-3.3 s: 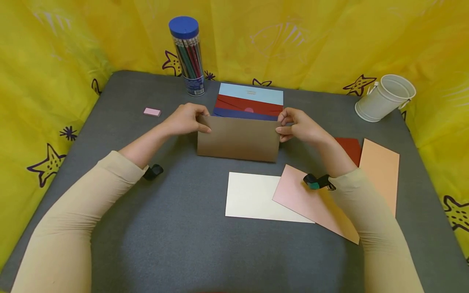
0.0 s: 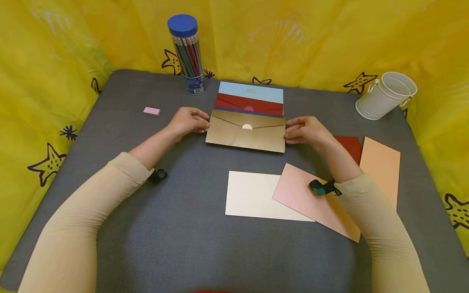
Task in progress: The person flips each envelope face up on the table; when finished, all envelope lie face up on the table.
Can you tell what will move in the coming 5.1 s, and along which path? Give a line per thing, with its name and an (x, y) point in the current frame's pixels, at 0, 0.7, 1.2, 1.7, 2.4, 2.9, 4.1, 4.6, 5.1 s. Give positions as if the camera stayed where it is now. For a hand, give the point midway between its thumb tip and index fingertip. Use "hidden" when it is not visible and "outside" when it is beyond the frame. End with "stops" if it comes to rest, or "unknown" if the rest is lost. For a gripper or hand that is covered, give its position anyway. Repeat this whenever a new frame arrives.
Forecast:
light pink envelope: (317, 202) (317, 202) (317, 202) (317, 202) (317, 202) (317, 202) (318, 202) (315, 196) (307, 175)
left hand: (206, 121) (206, 128) (205, 128) (209, 124) (235, 144) (246, 156) (280, 183) (277, 179) (272, 158)
right hand: (285, 128) (282, 134) (282, 134) (285, 136) (282, 146) (281, 152) (298, 174) (295, 168) (294, 153)

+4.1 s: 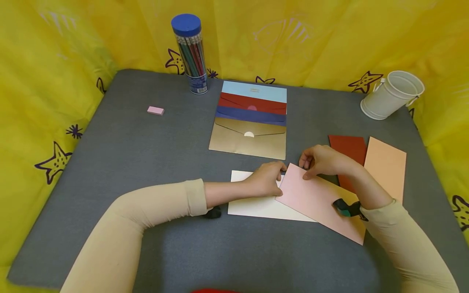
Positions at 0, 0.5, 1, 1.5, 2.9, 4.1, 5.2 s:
light pink envelope: (322, 203) (318, 196) (310, 175) (291, 151) (269, 118) (251, 139) (247, 148)
left hand: (282, 183) (279, 179) (275, 158) (252, 136) (221, 116) (212, 127) (208, 136)
right hand: (301, 174) (299, 168) (297, 153) (310, 141) (308, 128) (291, 138) (284, 151)

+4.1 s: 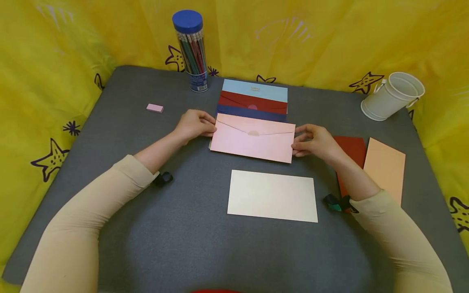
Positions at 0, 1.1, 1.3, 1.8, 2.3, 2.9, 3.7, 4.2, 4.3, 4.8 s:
light pink envelope: (253, 138) (248, 148) (249, 148) (248, 148) (248, 148) (252, 146) stops
left hand: (213, 126) (208, 135) (208, 135) (207, 138) (208, 135) (245, 154) (252, 181) (249, 181) stops
right hand: (291, 138) (284, 151) (284, 151) (285, 152) (286, 150) (294, 163) (298, 181) (299, 185) (298, 184) (302, 181)

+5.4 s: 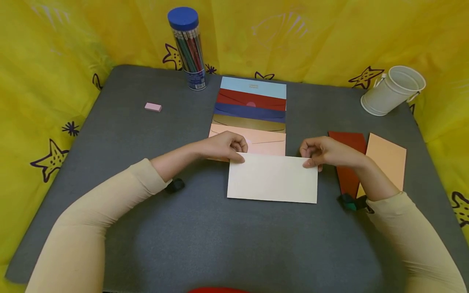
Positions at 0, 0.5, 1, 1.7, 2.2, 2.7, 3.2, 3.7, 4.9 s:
white envelope: (273, 177) (273, 155) (270, 141) (269, 121) (267, 120) (262, 134) (256, 137) (247, 150) (242, 162)
left hand: (241, 158) (232, 144) (227, 134) (222, 122) (219, 118) (219, 120) (215, 120) (205, 136) (202, 148)
right hand: (304, 163) (308, 148) (308, 134) (309, 128) (309, 127) (304, 126) (296, 125) (288, 136) (282, 150)

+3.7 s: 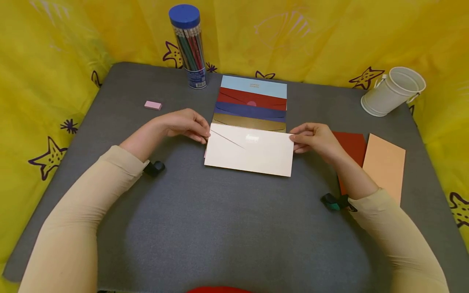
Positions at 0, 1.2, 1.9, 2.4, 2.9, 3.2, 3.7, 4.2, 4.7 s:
white envelope: (250, 150) (245, 161) stops
burgundy envelope: (353, 149) (353, 149) (353, 149) (353, 149) (353, 149) (350, 170) (349, 170) (347, 167) (341, 161)
left hand: (205, 135) (202, 147) (228, 130) (298, 134) (339, 140) (339, 142) (337, 145) (330, 140) (324, 134)
right hand: (289, 136) (282, 150) (298, 137) (343, 122) (358, 132) (362, 140) (360, 137) (358, 135) (352, 130)

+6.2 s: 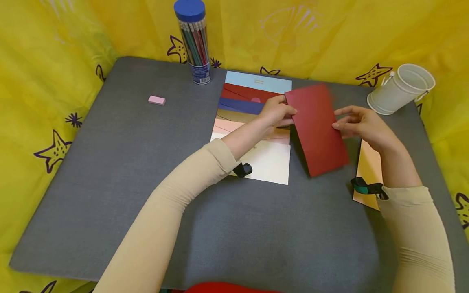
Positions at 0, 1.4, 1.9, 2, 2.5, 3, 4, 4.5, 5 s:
burgundy envelope: (317, 130) (283, 121) (278, 121) (277, 114) (277, 112) (276, 119) (265, 134) (256, 154) (249, 166)
left hand: (295, 105) (244, 105) (236, 108) (233, 106) (230, 108) (230, 107) (227, 114) (216, 130) (211, 140)
right hand: (333, 120) (320, 130) (319, 126) (320, 126) (319, 125) (316, 121) (304, 127) (296, 141) (288, 160)

